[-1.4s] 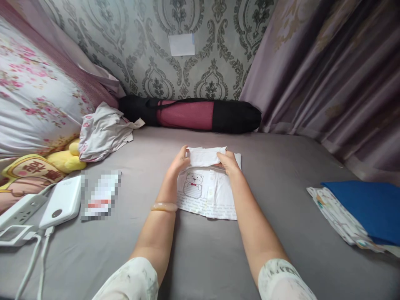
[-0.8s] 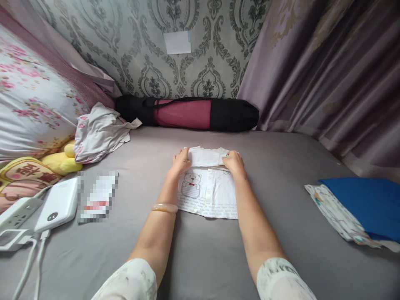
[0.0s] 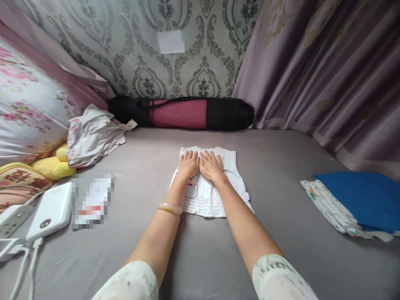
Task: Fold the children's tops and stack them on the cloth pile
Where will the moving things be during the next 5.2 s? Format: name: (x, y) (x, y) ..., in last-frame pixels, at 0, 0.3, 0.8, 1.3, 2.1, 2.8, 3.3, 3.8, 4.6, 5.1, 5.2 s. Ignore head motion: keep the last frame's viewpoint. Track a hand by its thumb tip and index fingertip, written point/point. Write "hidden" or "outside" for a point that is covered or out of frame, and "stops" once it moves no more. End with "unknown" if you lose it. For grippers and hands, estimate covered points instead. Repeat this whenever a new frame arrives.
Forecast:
white children's top with bear print: (209, 182) (208, 182) (208, 181) (207, 181) (207, 182) (208, 181) (207, 185) (209, 186) (208, 183) (208, 170) (208, 169)
left hand: (198, 158)/(196, 152) (197, 157)/(192, 151) (194, 155)/(188, 150) (193, 154)/(187, 149) (204, 160)/(202, 153) (202, 193)/(201, 178) (179, 214)/(185, 203) (167, 209)/(175, 213) (174, 200)/(180, 198) (178, 170)/(183, 167) (179, 166)/(185, 162)
right hand: (202, 160)/(201, 153) (207, 158)/(211, 151) (211, 157)/(217, 150) (222, 153)/(231, 148) (207, 159)/(206, 153) (207, 194)/(208, 179) (236, 215)/(229, 205) (253, 218)/(236, 218) (245, 208)/(235, 205) (239, 176)/(230, 169) (238, 171)/(228, 164)

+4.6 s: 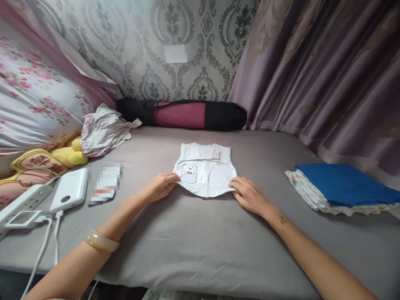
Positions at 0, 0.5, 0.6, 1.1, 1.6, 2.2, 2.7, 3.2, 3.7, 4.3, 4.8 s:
white children's top with bear print: (206, 170) (206, 159) (206, 159) (206, 153) stops
left hand: (176, 183)/(182, 183) (180, 158)/(185, 157) (181, 154)/(186, 153) (185, 143)/(189, 141) (184, 146)/(185, 140) (203, 146)/(201, 145) (198, 149)/(203, 150) (197, 146)/(202, 142) (205, 152)/(205, 149) (202, 151)/(199, 146) (197, 151)/(194, 147)
right hand: (237, 191)/(228, 189) (232, 163)/(224, 159) (231, 160)/(223, 155) (229, 149)/(223, 144) (231, 150)/(232, 145) (212, 145)/(216, 145) (216, 151)/(210, 144) (212, 146)/(207, 141) (208, 151)/(207, 146) (210, 151)/(210, 145) (214, 151)/(215, 146)

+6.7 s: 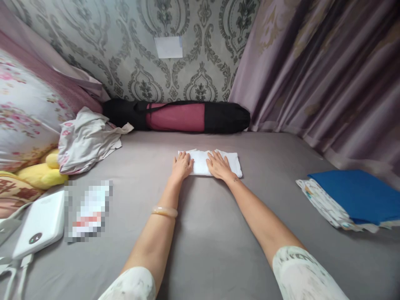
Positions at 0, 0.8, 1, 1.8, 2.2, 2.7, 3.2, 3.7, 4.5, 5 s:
left hand: (192, 160)/(191, 155) (172, 155)/(174, 149) (171, 154)/(173, 150) (178, 163)/(178, 159) (178, 162)/(177, 158) (172, 156)/(174, 155) (192, 154)/(196, 151) (205, 161)/(202, 155) (195, 157)/(189, 151) (192, 158)/(185, 152)
right hand: (208, 160)/(209, 153) (194, 158)/(198, 150) (189, 160)/(194, 152) (181, 150)/(182, 150) (183, 150)/(182, 147) (177, 161)/(180, 153) (200, 157)/(200, 149) (209, 162)/(208, 154) (222, 158)/(224, 151) (225, 159)/(228, 153)

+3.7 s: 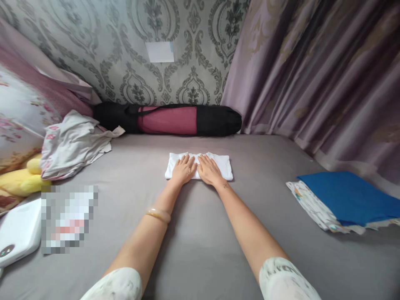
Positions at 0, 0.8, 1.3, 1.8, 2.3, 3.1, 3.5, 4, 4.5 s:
left hand: (196, 165)/(194, 158) (186, 161)/(180, 154) (183, 161)/(177, 156) (191, 163)/(186, 157) (198, 165)/(197, 158) (193, 162)/(192, 158) (196, 164)/(194, 158) (192, 162)/(189, 157) (188, 161)/(183, 157)
right hand: (200, 165)/(199, 157) (213, 161)/(216, 154) (216, 162)/(220, 156) (210, 162)/(213, 156) (203, 164)/(203, 156) (196, 166)/(195, 159) (199, 164)/(199, 156) (200, 164)/(201, 157) (206, 162)/(211, 156)

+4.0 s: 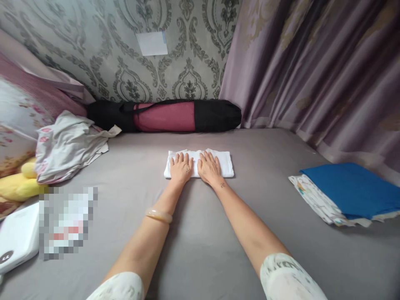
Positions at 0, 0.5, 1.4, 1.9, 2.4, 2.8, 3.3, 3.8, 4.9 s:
white children's top with bear print: (199, 164) (199, 164) (199, 164) (199, 164) (198, 164) (201, 160) (204, 196) (202, 204) (201, 201)
left hand: (191, 160)/(187, 155) (187, 159)/(181, 154) (177, 155)/(178, 157) (177, 157)/(177, 154) (178, 156)/(177, 154) (176, 149)/(177, 144) (168, 193)/(173, 189) (161, 219)/(173, 215) (198, 195)/(195, 181)
right hand: (199, 161)/(200, 153) (206, 158)/(210, 152) (218, 156)/(218, 157) (219, 158)/(219, 155) (220, 156)/(220, 151) (228, 149)/(225, 146) (241, 191)/(233, 191) (250, 213)/(233, 210) (206, 191)/(205, 177)

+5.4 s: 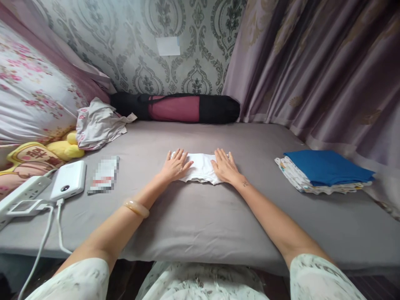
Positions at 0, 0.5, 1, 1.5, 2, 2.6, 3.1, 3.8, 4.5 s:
left hand: (192, 163)/(188, 154) (189, 163)/(185, 155) (200, 169)/(198, 159) (185, 165)/(186, 161) unknown
right hand: (212, 162)/(215, 153) (214, 162)/(218, 154) (204, 164)/(205, 156) (197, 162)/(199, 155) (187, 162)/(191, 155) (173, 160)/(178, 152) (177, 156)/(178, 149) (197, 164)/(198, 155) (211, 163)/(214, 155)

